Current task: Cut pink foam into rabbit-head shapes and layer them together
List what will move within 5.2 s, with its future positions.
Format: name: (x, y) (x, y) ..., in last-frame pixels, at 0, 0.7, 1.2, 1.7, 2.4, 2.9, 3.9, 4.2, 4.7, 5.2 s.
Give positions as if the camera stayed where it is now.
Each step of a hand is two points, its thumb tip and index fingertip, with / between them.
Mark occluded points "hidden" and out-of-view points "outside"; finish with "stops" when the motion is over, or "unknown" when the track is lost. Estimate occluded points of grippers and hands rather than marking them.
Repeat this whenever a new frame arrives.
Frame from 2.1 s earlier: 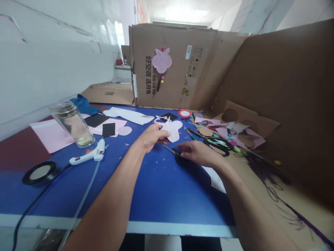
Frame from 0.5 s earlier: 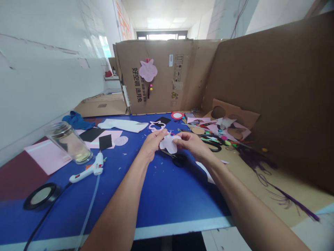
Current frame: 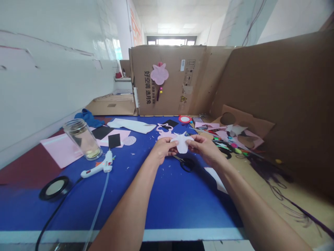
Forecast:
white rabbit-head cutout: (182, 142) (195, 133) (194, 134) (191, 137) (184, 151) stops
solid pink foam rabbit head: (164, 137) (164, 137) (164, 137) (164, 137) (164, 137) (165, 138) (166, 143) (158, 138) (155, 138) (155, 138)
left hand: (181, 142)/(178, 144) (193, 160)/(192, 163) (195, 160)/(194, 163) (198, 163)/(197, 166) (180, 153)/(183, 157) (159, 144)/(161, 148) (163, 142)/(163, 141) (154, 140)/(152, 138) (149, 141)/(149, 137) (149, 141)/(149, 138)
right hand: (186, 141)/(188, 142) (200, 134)/(203, 136) (198, 134)/(202, 136) (195, 137)/(198, 139) (178, 140)/(180, 138) unknown

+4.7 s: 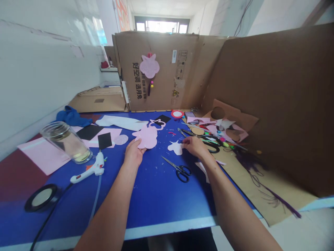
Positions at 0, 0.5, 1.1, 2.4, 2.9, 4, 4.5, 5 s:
solid pink foam rabbit head: (147, 137) (147, 138) (147, 137) (148, 138) (148, 137) (152, 150) (147, 149) (147, 149)
left hand: (141, 140)/(140, 136) (142, 140)/(141, 137) (142, 140)/(141, 137) (143, 140)/(142, 136) (143, 140)/(141, 136) (146, 144)/(143, 138) (182, 158)/(186, 149) (180, 155)/(182, 152)
right hand: (183, 146)/(182, 144) (183, 146)/(183, 146) (183, 143)/(181, 142) (186, 147)/(181, 140) (185, 143)/(183, 138) (185, 145)/(183, 143) (186, 138)/(185, 135) (183, 137)/(185, 134)

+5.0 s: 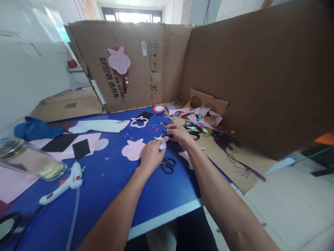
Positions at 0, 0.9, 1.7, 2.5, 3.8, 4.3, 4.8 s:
white rabbit-head cutout: (162, 142) (158, 134) (149, 138) (153, 140) (152, 143) (155, 139) (157, 136)
left hand: (163, 150)/(165, 146) (151, 135)/(144, 131) (148, 135)/(145, 136) (153, 138)/(149, 140) (143, 131)/(144, 139) (146, 133)/(147, 140) (146, 137)/(148, 141)
right hand: (165, 132)/(166, 128) (162, 130)/(163, 118) (151, 133)/(155, 133) (150, 135)/(153, 136) (149, 139)/(152, 141) (152, 135)/(154, 137) (154, 132)/(158, 134)

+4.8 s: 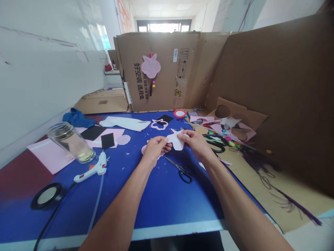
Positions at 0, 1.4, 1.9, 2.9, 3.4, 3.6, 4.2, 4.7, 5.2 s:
white rabbit-head cutout: (176, 139) (174, 137) (173, 138) (162, 141) (157, 145) (161, 140) (174, 130) (187, 123) (190, 122)
solid pink foam rabbit head: (146, 149) (146, 149) (146, 149) (146, 149) (146, 149) (155, 151) (156, 146) (151, 135) (152, 135)
left hand: (168, 138)/(169, 143) (161, 134)/(162, 137) (147, 147)/(145, 147) (149, 147)/(149, 144) (149, 146)/(150, 144) (151, 140)/(148, 136) (160, 139)/(158, 136) (147, 132)/(146, 129) (145, 132)/(143, 130)
right hand: (177, 135)/(180, 138) (178, 133)/(180, 136) (176, 136)/(179, 137) (167, 140)/(169, 139) (161, 144)/(164, 143) (166, 139)/(169, 139) (181, 132)/(183, 132) (192, 126)/(193, 125) (196, 124)/(197, 126)

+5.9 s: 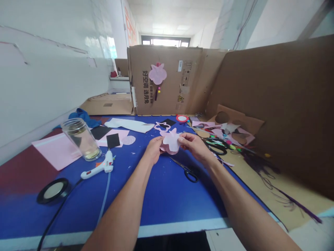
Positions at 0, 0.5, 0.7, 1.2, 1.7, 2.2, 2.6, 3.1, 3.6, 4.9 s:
white rabbit-head cutout: (172, 141) (171, 143) (171, 144) (172, 144) (173, 143) (173, 143) (174, 143) (173, 144) (168, 135) (164, 134)
solid pink foam rabbit head: (169, 145) (169, 145) (169, 145) (170, 145) (171, 143) (172, 144) (173, 144) (173, 144) (167, 136) (164, 135)
left hand: (168, 137)/(167, 140) (168, 135)/(169, 138) (174, 142)/(172, 139) (174, 145)/(172, 141) (172, 143)/(170, 139) (173, 144)/(170, 139) (172, 140)/(172, 140) (174, 143)/(171, 141) (167, 136)/(163, 134) (163, 134)/(159, 132)
right hand: (179, 139)/(179, 140) (176, 142)/(177, 143) (175, 142)/(176, 143) (175, 142)/(175, 143) (181, 135)/(180, 136) (177, 141)/(180, 142) (178, 141)/(180, 141) (177, 141)/(181, 142) (169, 148)/(174, 153) (175, 141)/(177, 144)

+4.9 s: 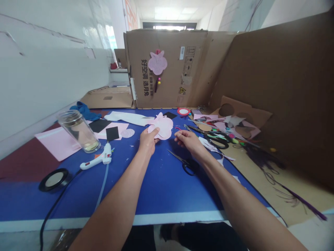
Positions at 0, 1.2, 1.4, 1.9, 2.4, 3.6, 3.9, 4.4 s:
white rabbit-head cutout: (162, 127) (171, 136) (175, 141) (149, 127) (154, 129) (162, 137) (163, 138) (163, 143)
solid pink foam rabbit head: (162, 128) (171, 137) (175, 142) (148, 127) (154, 130) (163, 138) (163, 139) (163, 143)
pink foam rabbit-head outline: (162, 119) (162, 119) (162, 119) (162, 119) (162, 119) (163, 122) (161, 120) (167, 113)
left hand: (161, 127)/(158, 125) (170, 136)/(167, 133) (173, 141)/(173, 137) (149, 128)/(146, 126) (154, 131)/(153, 130) (160, 139)/(162, 135) (160, 139)/(162, 136) (155, 131)/(153, 125)
right hand: (173, 134)/(176, 137) (185, 126)/(183, 128) (190, 125)/(189, 125) (172, 121)/(173, 120) unknown

